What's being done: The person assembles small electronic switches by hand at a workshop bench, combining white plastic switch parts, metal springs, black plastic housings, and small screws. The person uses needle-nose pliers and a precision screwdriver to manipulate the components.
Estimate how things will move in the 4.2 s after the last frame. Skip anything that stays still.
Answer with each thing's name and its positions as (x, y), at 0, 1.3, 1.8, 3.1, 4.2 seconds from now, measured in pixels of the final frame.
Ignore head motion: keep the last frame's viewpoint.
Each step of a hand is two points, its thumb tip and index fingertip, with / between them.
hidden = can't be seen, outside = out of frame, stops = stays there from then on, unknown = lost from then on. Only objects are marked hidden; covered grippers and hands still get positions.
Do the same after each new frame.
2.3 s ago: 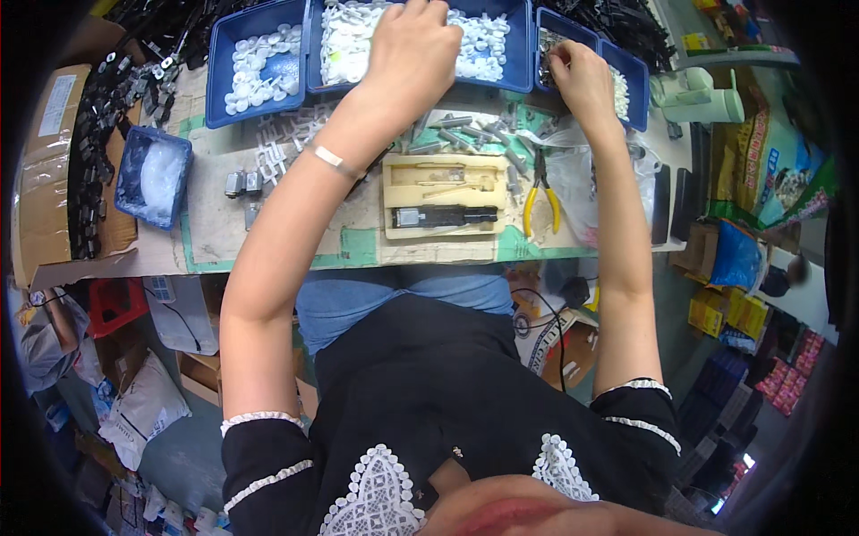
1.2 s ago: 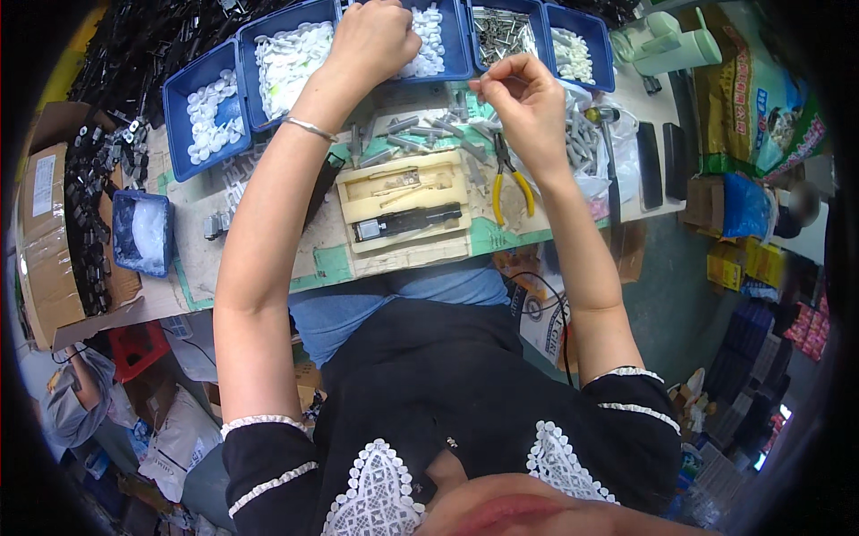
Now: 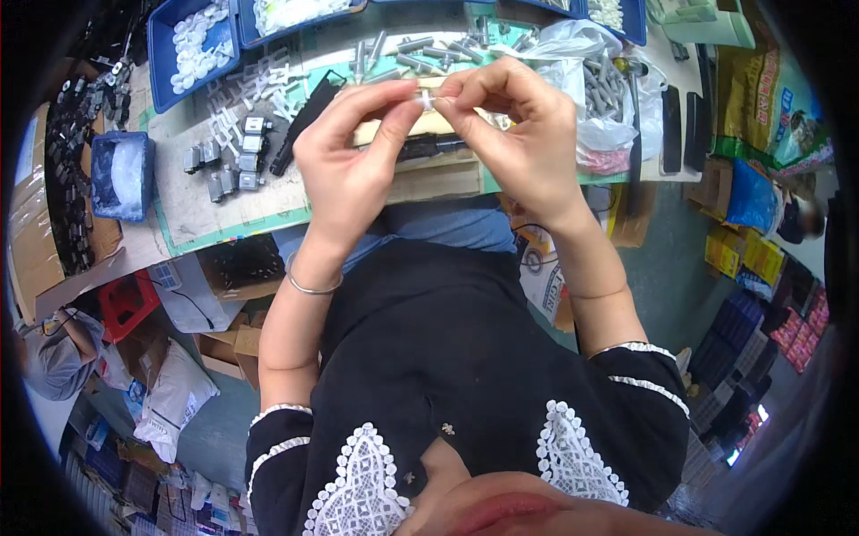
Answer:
white plastic gear: (425, 99) (391, 149) stops
white plastic gear: hidden hidden hidden (382, 59) (396, 150)
thin metal pin: hidden hidden hidden (402, 59) (408, 151)
left hand: (414, 109)/(407, 84) (350, 105)/(340, 94) (287, 5)/(276, 2) (382, 78)/(377, 53) (422, 196)/(409, 172)
right hand: (450, 101)/(461, 102) outside outside (413, 81)/(428, 78) (424, 158)/(422, 148)

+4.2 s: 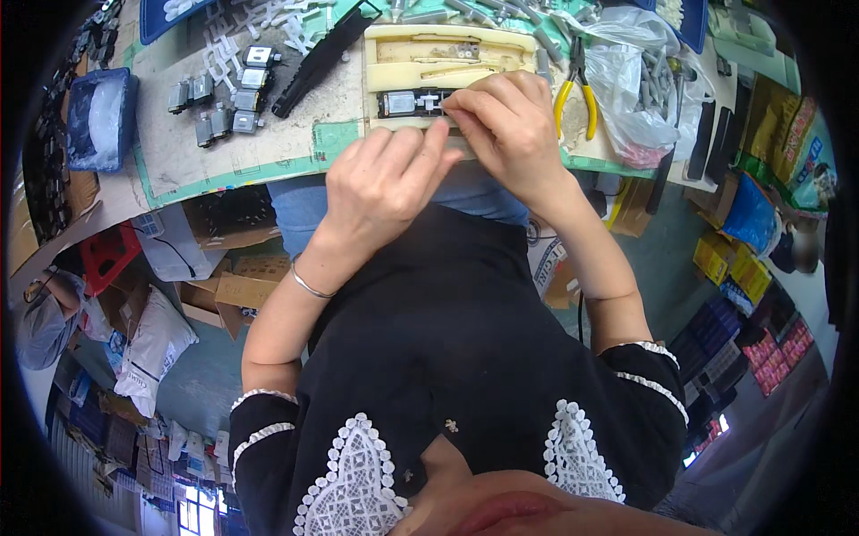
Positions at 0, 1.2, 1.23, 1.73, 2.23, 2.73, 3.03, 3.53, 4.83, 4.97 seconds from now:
white plastic gear: hidden hidden hidden (415, 28) (465, 105) (453, 118) (465, 99) (450, 102) stops
thin metal pin: hidden outside outside (436, 33) (465, 77) (465, 120) (472, 103) (457, 105) hidden hidden
left hand: (450, 158)/(440, 129) outside outside (383, 25)/(396, 23) (445, 110)/(445, 99) (450, 139)/(427, 56) (417, 120)/(427, 84) (432, 143)/(437, 114) (291, 27)/(289, 12) (291, 27)/(285, 23)
right hand: (456, 115)/(458, 104) outside outside (462, 37)/(501, 25) (472, 86)/(480, 54) (477, 132)/(482, 114) (487, 113)/(492, 101) (477, 114)/(477, 101) (559, 43)/(552, 29) (564, 38)/(555, 26)

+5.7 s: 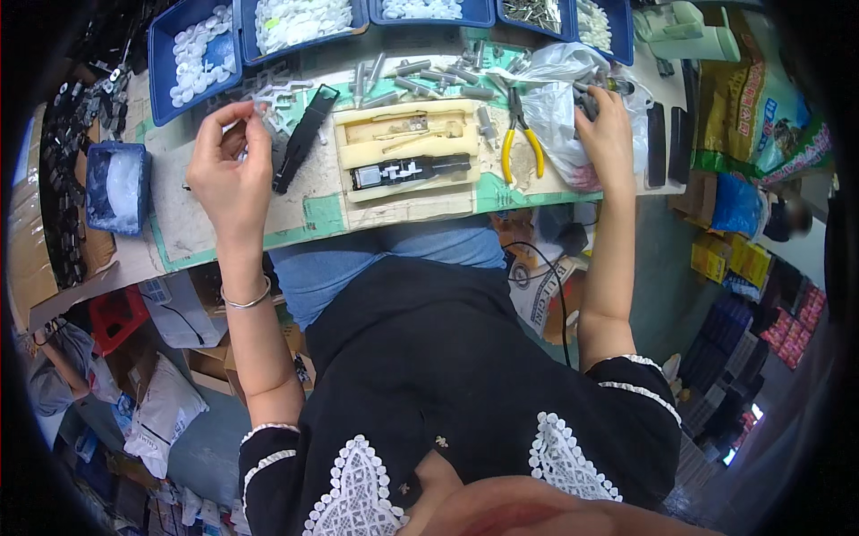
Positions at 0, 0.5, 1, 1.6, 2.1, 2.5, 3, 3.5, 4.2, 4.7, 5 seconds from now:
black plastic housing cover: (305, 137) (305, 137) (305, 137) (305, 137) (305, 137) (305, 137) (305, 137) (305, 137) (305, 137) (312, 135) (403, 209)
white plastic plunger rod: (255, 111) (270, 109) (248, 139) (86, 224) (127, 203) (182, 181) (313, 162) (405, 166) stops
gray plastic pump cylinder: (588, 102) (572, 93) (451, 69) (343, 106) (343, 98) (243, 159) (312, 175) (436, 165) (444, 163) stops
left hand: (252, 119)/(249, 106) (248, 123)/(263, 96) (251, 145)/(248, 129) (97, 220)/(94, 208) (132, 187)/(132, 181) (187, 179)/(189, 154) (292, 176)/(292, 149) (393, 202)/(391, 175) (404, 194)/(404, 170) (312, 157)/(297, 146) (412, 230)/(415, 199)
right hand: (576, 109)/(591, 84) (561, 89)/(557, 74) (452, 86)/(445, 59) (377, 113)/(366, 78) (390, 110)/(377, 72) (326, 159)/(307, 114) (361, 186)/(347, 144) (471, 188)/(469, 166) (465, 179)/(465, 152) (418, 178)/(414, 144) (419, 216)/(405, 186)

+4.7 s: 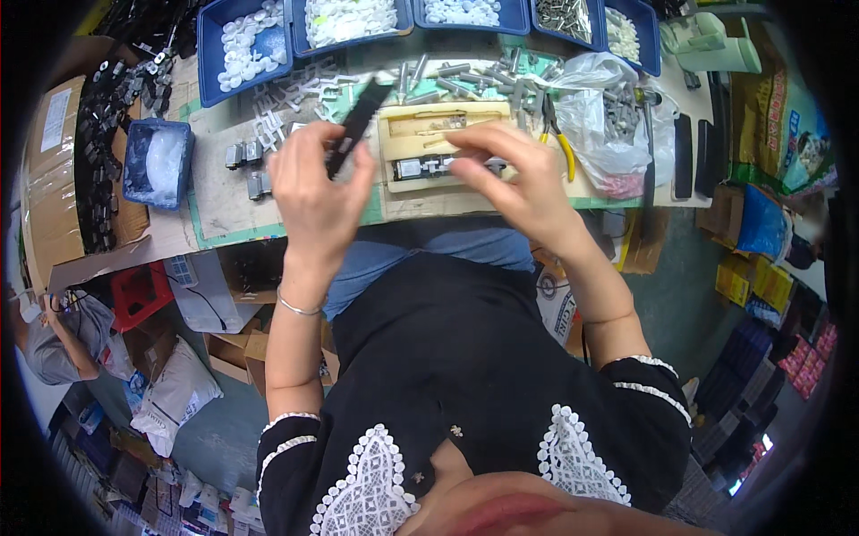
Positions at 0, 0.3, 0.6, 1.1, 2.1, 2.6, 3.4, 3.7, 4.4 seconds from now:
black plastic housing with motor: (440, 166) (440, 166) (440, 166) (440, 166) (440, 166) (440, 166) hidden hidden (460, 162)
black plastic housing cover: (356, 126) (441, 199) (457, 180) (456, 162) (459, 159) (460, 161) (453, 152) (438, 164) (462, 157)
small yellow-faced hammer: (651, 150) (651, 150) (651, 150) (668, 124) (543, 206) (568, 177) (493, 188) (479, 166) (647, 153)
left hand: (354, 147)/(341, 134) (448, 221)/(453, 188) (417, 203)/(430, 176) (431, 179)/(439, 155) (441, 174)/(439, 157) (447, 175)/(449, 155) (447, 224)/(451, 216) (446, 224)/(452, 215) (449, 175)/(450, 144)
right hand: (456, 171)/(453, 139) (455, 207)/(443, 180) (524, 164)/(528, 130) (659, 102)/(665, 98) (501, 193)/(491, 162) (534, 157)/(534, 154) (428, 193)/(423, 164) (400, 162)/(405, 143) (580, 146)/(589, 140)

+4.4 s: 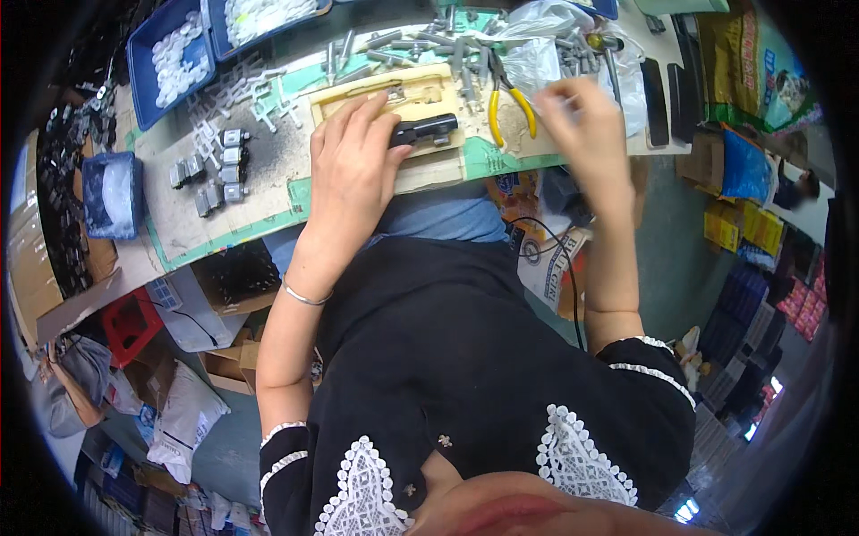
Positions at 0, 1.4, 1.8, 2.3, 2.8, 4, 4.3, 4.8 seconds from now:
black plastic housing with motor: (409, 134) (417, 187) (361, 172) (344, 207) hidden hidden hidden hidden
black plastic housing cover: (409, 129) (414, 181) (360, 170) (348, 205) hidden hidden hidden hidden
yellow-handled pliers: (506, 96) (519, 176) (513, 87) stops
black plastic housing: hidden hidden hidden hidden hidden outside outside (386, 146)
left hand: (400, 150)/(395, 117) (402, 194)/(424, 166) (287, 97)/(321, 104) (259, 144)/(298, 132) (294, 264)/(283, 272) (310, 267)/(304, 239) (297, 80)/(276, 44) (299, 187)/(297, 151)
right hand: (542, 102)/(552, 94) (489, 199)/(508, 195) (507, 111)/(527, 93) (389, 259)/(372, 208) (394, 203)/(392, 181) outside outside (422, 166)/(389, 123)

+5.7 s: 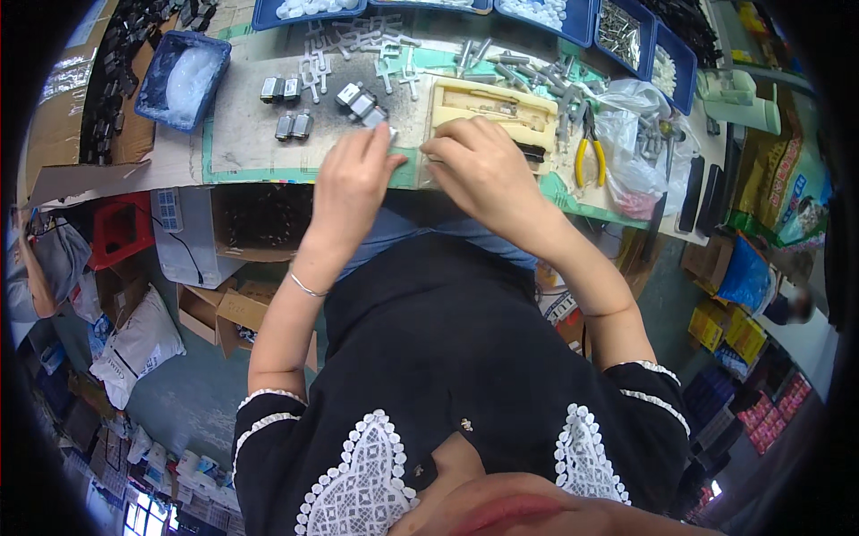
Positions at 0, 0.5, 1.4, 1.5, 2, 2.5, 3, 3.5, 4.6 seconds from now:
black plastic housing: (523, 150) (503, 147) (482, 150) stops
small metal motor: (389, 133) (416, 150) (452, 143) (453, 143) (460, 139) stops
cluster of small metal motors: (361, 105) (406, 121) stops
white plastic gear: hidden hidden hidden hidden hidden hidden hidden (568, 76) (469, 148)
thin metal pin: hidden hidden hidden hidden hidden (618, 27) (606, 57) (586, 80) (473, 149)
left hand: (395, 151)/(387, 132) (406, 150)/(412, 146) (391, 73)/(368, 46) (393, 76)/(372, 46) (421, 72)/(408, 60) (514, 2)/outside (527, 4)/(528, 1) (549, 65)/(562, 61) (452, 170)/(459, 155)
right hand: (439, 170)/(439, 155) (434, 172)/(425, 151) (466, 165)/(460, 149) (468, 166)/(460, 148) (621, 41)/(619, 34) (619, 30)/(621, 28) (614, 58)/(614, 56) (590, 86)/(610, 95) (481, 150)/(485, 139)

